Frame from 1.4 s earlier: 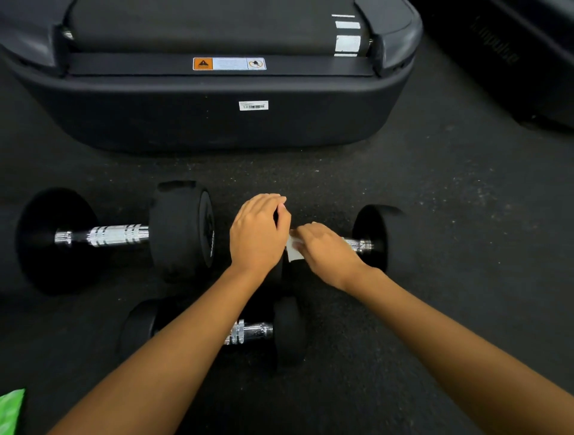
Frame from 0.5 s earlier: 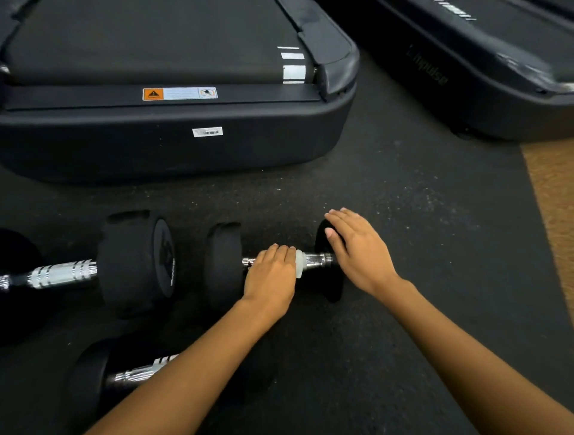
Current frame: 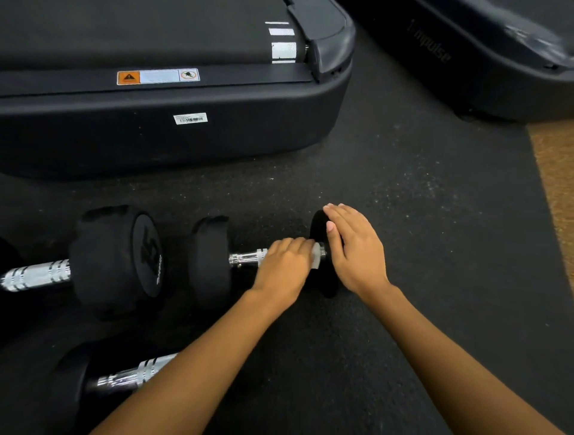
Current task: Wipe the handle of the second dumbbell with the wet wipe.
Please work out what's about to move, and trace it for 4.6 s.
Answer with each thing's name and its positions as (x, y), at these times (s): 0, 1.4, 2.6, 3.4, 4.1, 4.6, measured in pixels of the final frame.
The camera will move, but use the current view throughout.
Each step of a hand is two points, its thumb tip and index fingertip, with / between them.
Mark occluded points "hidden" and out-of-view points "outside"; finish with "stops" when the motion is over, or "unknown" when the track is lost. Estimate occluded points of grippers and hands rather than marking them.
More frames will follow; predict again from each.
left hand: (308, 259)/(311, 240) (310, 256)/(313, 234) (316, 236)/(309, 252) (314, 256)/(316, 235) (315, 256)/(318, 241) (313, 245)/(315, 243)

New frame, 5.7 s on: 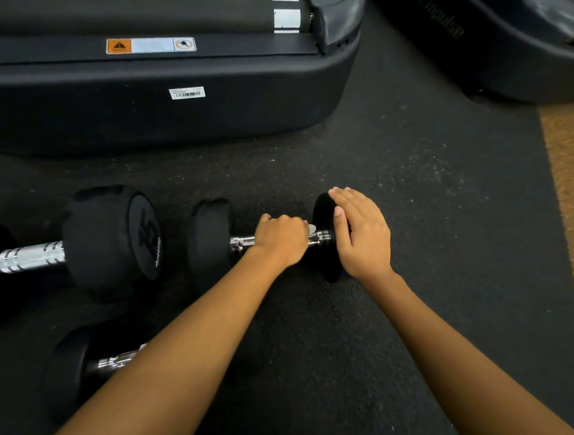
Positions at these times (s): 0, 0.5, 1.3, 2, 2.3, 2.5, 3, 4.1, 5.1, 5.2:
white wet wipe: (311, 231) (324, 233) (320, 241) (315, 241) (316, 234) (311, 235) (309, 230) (319, 234) (308, 242) (314, 241)
left hand: (305, 221)/(297, 230) (321, 226)/(314, 231) (311, 255)/(314, 237) (311, 244)/(314, 226) (311, 220)/(301, 227) (307, 224)/(302, 223) (303, 221)/(293, 230) (317, 226)/(312, 229) (309, 243)/(310, 222) (316, 241)/(317, 223)

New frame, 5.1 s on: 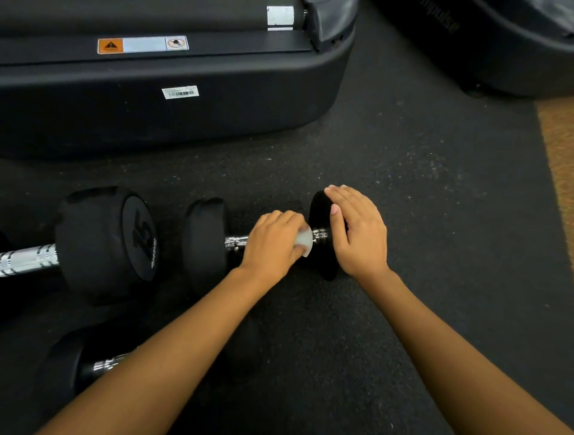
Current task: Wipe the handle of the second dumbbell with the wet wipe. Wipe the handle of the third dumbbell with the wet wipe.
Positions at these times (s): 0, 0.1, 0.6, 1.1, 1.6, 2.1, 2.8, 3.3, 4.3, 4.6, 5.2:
white wet wipe: (305, 240) (310, 239) (315, 232) (320, 230) (313, 238) (302, 239) (294, 230) (187, 294) (123, 363) (119, 364) (115, 366)
left hand: (306, 242)/(306, 221) (312, 240)/(313, 221) (313, 221)/(306, 229) (317, 225)/(312, 232) (314, 236)/(313, 220) (302, 241)/(304, 219) (297, 234)/(292, 213) (194, 300)/(201, 263) (70, 336)/(85, 325) (60, 342)/(83, 327) (59, 344)/(83, 326)
right hand: (336, 204)/(328, 188) (336, 204)/(328, 188) (337, 205)/(329, 188) (336, 204)/(329, 189) (336, 203)/(329, 189) (337, 204)/(329, 188) (332, 206)/(327, 188) (203, 281)/(205, 284) (123, 343)/(109, 332) (121, 371)/(118, 347) (116, 375)/(112, 353)

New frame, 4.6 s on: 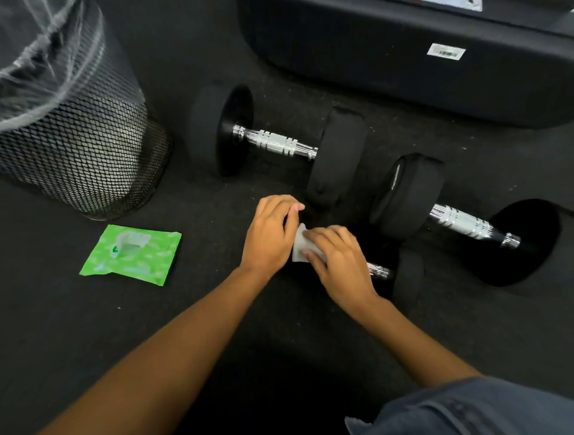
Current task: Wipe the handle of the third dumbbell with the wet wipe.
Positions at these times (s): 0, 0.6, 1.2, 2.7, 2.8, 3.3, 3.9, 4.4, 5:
white wet wipe: (305, 245) (303, 244) (311, 248) (301, 248) (304, 246) (309, 248) (317, 251) (308, 247) (321, 251)
right hand: (306, 250)/(307, 234) (302, 251)/(304, 235) (313, 255)/(313, 232) (299, 254)/(303, 240) (306, 256)/(310, 244) (309, 258)/(313, 241) (314, 244)/(308, 227) (312, 256)/(310, 237) (325, 262)/(320, 242)

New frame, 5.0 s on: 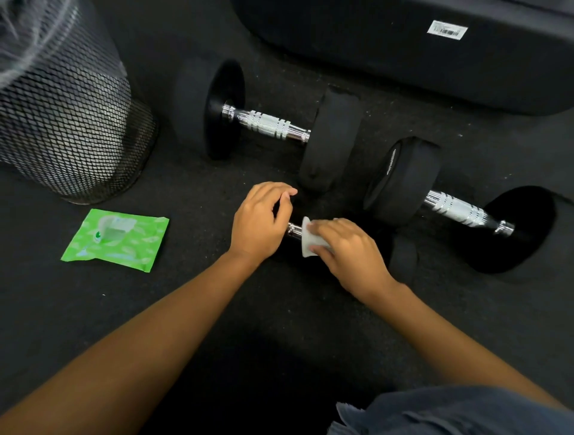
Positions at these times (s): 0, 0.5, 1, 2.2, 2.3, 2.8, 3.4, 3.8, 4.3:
white wet wipe: (313, 238) (299, 233) (295, 229) (308, 236) (311, 237) (303, 236) (293, 231) (299, 231) (298, 232)
right hand: (317, 248)/(312, 228) (297, 222)/(299, 219) (298, 221)/(298, 225) (307, 230)/(299, 214) (310, 227)/(303, 217) (304, 245)/(306, 229) (298, 242)/(298, 228) (300, 217)/(296, 218) (299, 224)/(296, 211)

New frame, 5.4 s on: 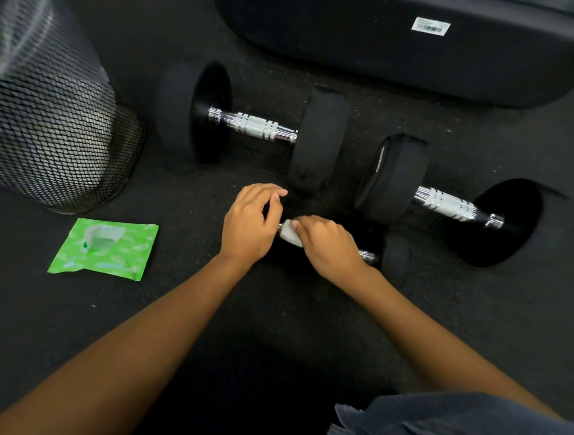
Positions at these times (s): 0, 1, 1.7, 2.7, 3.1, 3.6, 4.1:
white wet wipe: (291, 233) (285, 230) (291, 234) (287, 232) (283, 232) (309, 241) (330, 249)
left hand: (275, 194)/(285, 191) (275, 193)/(285, 191) (274, 194)/(285, 190) (275, 193)/(284, 191) (275, 194)/(285, 191) (283, 195)/(289, 193) (321, 240)/(323, 229)
right hand: (294, 219)/(293, 220) (285, 219)/(287, 225) (297, 248)/(297, 234) (286, 222)/(286, 223) (283, 223)/(287, 220) (314, 257)/(315, 237) (383, 235)/(388, 216)

